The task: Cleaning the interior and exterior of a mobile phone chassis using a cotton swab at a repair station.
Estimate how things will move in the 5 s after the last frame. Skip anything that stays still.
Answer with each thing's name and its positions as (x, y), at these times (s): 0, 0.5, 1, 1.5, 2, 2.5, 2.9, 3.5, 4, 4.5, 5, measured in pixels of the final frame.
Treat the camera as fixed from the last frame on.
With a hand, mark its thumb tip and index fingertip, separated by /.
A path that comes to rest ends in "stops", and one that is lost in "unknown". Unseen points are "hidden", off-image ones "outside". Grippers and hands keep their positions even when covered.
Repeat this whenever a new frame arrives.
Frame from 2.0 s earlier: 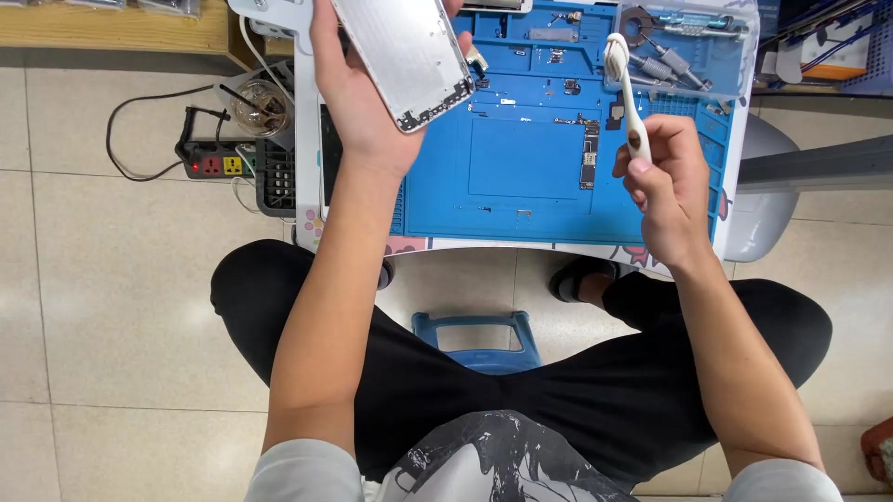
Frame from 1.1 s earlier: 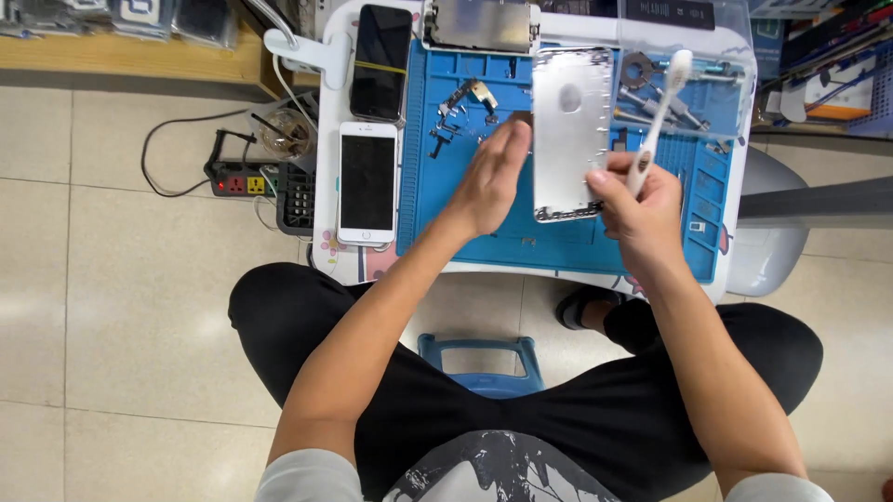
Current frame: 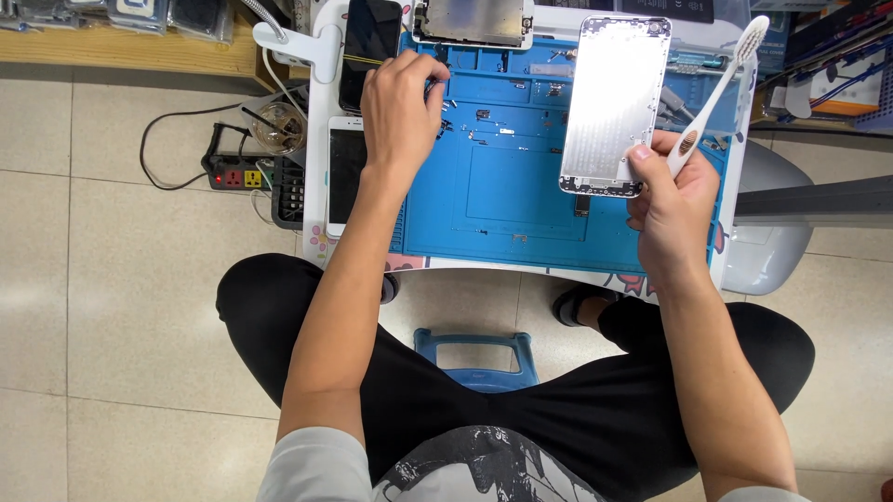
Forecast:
silver phone chassis: (614, 106) (613, 110) (609, 110) (522, 150) (431, 95) (408, 98) (401, 97) (391, 100) (411, 101) (410, 101) (403, 100)
white toothbrush: (696, 128) (696, 131) (689, 128) (591, 163) (533, 210) (545, 181) (550, 177) (545, 176) (520, 208) (546, 174) (508, 213)
black flex cable assembly: (435, 84) (454, 74) (451, 76) (436, 74) stops
left hand: (440, 84)/(443, 77) (440, 89)/(452, 72) (429, 79)/(439, 58) (454, 123)/(539, 127) (364, 87)/(474, 57) (348, 105)/(442, 54) (342, 106)/(430, 53) (333, 109)/(416, 53) (354, 131)/(452, 72) (355, 126)/(449, 72) (338, 104)/(433, 57)
right hand: (637, 150)/(635, 149) (637, 151)/(635, 151) (634, 150)/(630, 151) (545, 184)/(545, 172) (530, 206)/(522, 200) (541, 179)/(537, 175) (544, 173)/(544, 167) (541, 173)/(537, 170) (510, 208)/(508, 205) (539, 174)/(537, 174) (502, 213)/(494, 208)

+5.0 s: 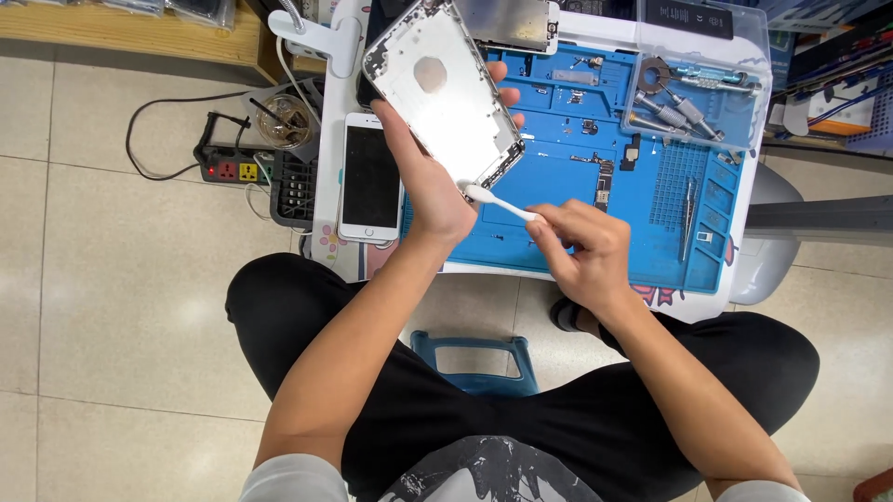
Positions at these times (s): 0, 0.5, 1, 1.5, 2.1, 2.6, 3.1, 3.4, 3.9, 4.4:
silver phone chassis: (444, 100) (423, 99) (449, 98) (451, 101) (449, 102) (499, 112) (534, 148) (547, 155) (504, 128) (476, 107)
white toothbrush: (537, 220) (563, 188) (547, 215) (579, 181) (577, 183) (580, 188) (555, 207) (556, 211) (575, 198) (618, 162)
left hand: (377, 102)/(477, 58) (358, 106)/(443, 50) (384, 108)/(482, 60) (390, 104)/(494, 67) (382, 97)/(486, 58) (441, 87)/(547, 102) (468, 135)/(568, 133) (492, 162)/(570, 119) (441, 130)/(548, 107) (404, 85)/(523, 78)
right hand: (532, 220)/(522, 215) (558, 188)/(553, 185) (540, 212)/(535, 210) (570, 178)/(573, 173) (567, 186)/(574, 174) (569, 192)/(571, 182) (549, 213)/(544, 204) (550, 219)/(548, 210) (568, 206)/(562, 190) (615, 163)/(618, 153)

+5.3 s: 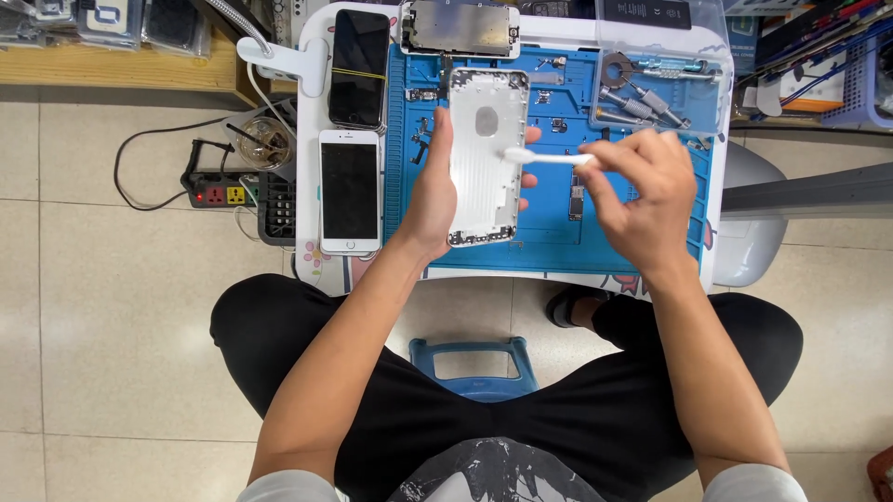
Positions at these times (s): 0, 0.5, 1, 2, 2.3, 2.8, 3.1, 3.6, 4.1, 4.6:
silver phone chassis: (487, 156) (510, 176) (524, 200) (526, 205) (515, 192) (522, 198) (520, 193) (509, 184) (505, 157) (506, 164)
white toothbrush: (586, 160) (594, 156) (590, 154) (601, 152) (610, 148) (583, 163) (574, 173) (573, 167) (513, 193) (510, 194)
left hand: (444, 114)/(508, 109) (477, 131)/(535, 131) (500, 143)/(569, 183) (507, 150)/(571, 188) (489, 134)/(557, 169) (502, 142)/(565, 183) (500, 134)/(564, 178) (484, 146)/(533, 156) (479, 157)/(475, 91) (481, 152)/(479, 97)
right hand: (578, 161)/(577, 153) (588, 156)/(587, 150) (584, 153)/(583, 145) (594, 153)/(591, 141) (604, 148)/(601, 138) (583, 161)/(577, 151) (569, 173)/(564, 163) (572, 166)/(563, 159) (522, 211)/(513, 167) (520, 218)/(510, 172)

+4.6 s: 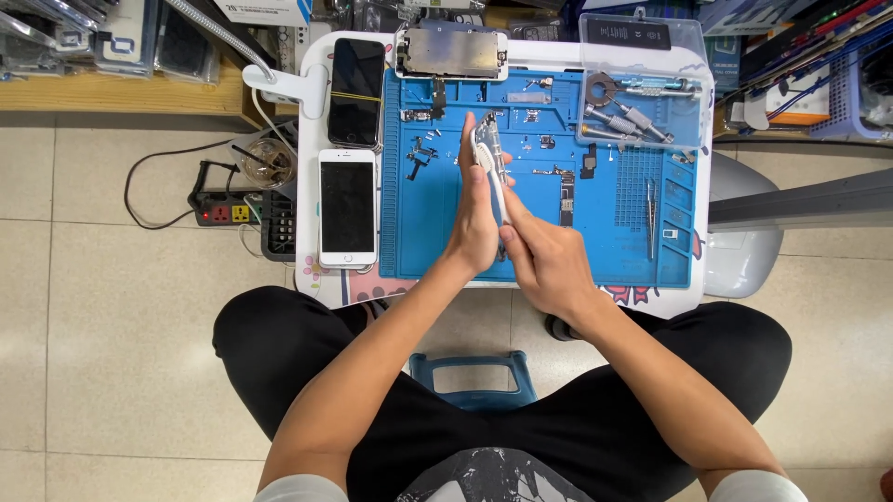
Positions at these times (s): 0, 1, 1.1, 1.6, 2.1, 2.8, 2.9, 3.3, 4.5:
silver phone chassis: (494, 179) (450, 149) (439, 151) (444, 167) (428, 159) (424, 160) (417, 157) (428, 156) (472, 183)
white toothbrush: (500, 206) (489, 247) (487, 249) (488, 245) (482, 263) (515, 218) (517, 219) (530, 209) (575, 166)
left hand: (469, 167)/(468, 116) (415, 139)/(454, 117) (398, 144)/(453, 127) (402, 147)/(452, 132) (388, 123)/(449, 122) (376, 115)/(449, 115) (366, 110)/(444, 112) (381, 113)/(453, 109) (446, 131)/(496, 137)
right hand: (509, 229)/(499, 185) (495, 260)/(476, 228) (494, 257)/(473, 228) (492, 254)/(471, 220) (481, 270)/(463, 238) (516, 218)/(487, 208) (516, 219)/(488, 207) (537, 203)/(496, 205) (571, 165)/(541, 158)

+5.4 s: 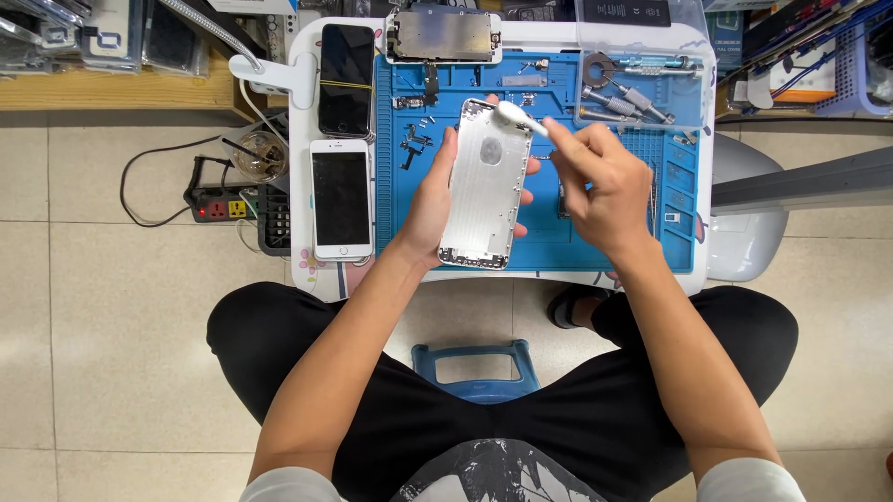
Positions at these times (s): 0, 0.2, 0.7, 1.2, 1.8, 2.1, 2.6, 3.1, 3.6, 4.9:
white toothbrush: (558, 141) (547, 160) (548, 160) (552, 156) (547, 172) (552, 160) (567, 151) (544, 175) (572, 158) (600, 148)
left hand: (455, 129)/(511, 131) (453, 127)/(511, 133) (473, 126)/(531, 149) (488, 132)/(537, 160) (480, 133)/(528, 156) (476, 126)/(520, 143) (471, 122)/(526, 143) (464, 122)/(514, 130) (469, 130)/(511, 134) (477, 150)/(497, 129)
right hand: (562, 149)/(541, 127) (547, 161)/(524, 144) (558, 162)/(532, 147) (556, 162)/(531, 142) (546, 169)/(527, 152) (553, 169)/(532, 150) (569, 160)/(547, 137) (547, 180)/(525, 165) (572, 168)/(552, 150) (602, 153)/(584, 133)

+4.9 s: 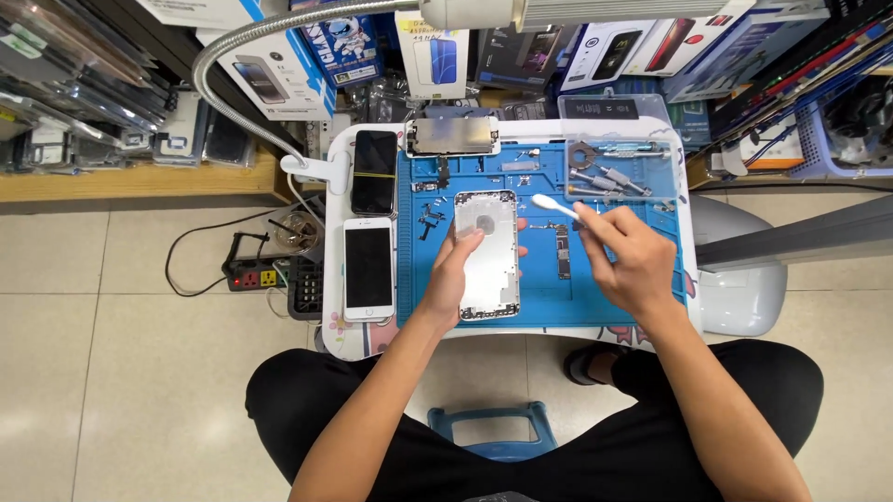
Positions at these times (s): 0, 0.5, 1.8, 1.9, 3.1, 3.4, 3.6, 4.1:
silver phone chassis: (488, 255) (512, 259) (507, 254) (508, 254) (497, 243) (498, 245) (496, 245) (503, 251)
white toothbrush: (586, 220) (576, 232) (550, 246) (545, 252) (553, 243) (553, 245) (571, 216) (557, 223)
left hand: (483, 225)/(499, 208) (525, 259)/(529, 233) (513, 255)/(514, 232) (513, 255)/(515, 230) (504, 240)/(503, 220) (506, 240)/(503, 220) (506, 239)/(501, 220) (510, 243)/(509, 226)
right hand: (588, 224)/(571, 209) (581, 232)/(574, 231) (553, 243)/(550, 246) (546, 253)/(545, 257) (548, 245)/(550, 245) (548, 248)/(549, 247) (573, 217)/(571, 219) (557, 223)/(555, 225)

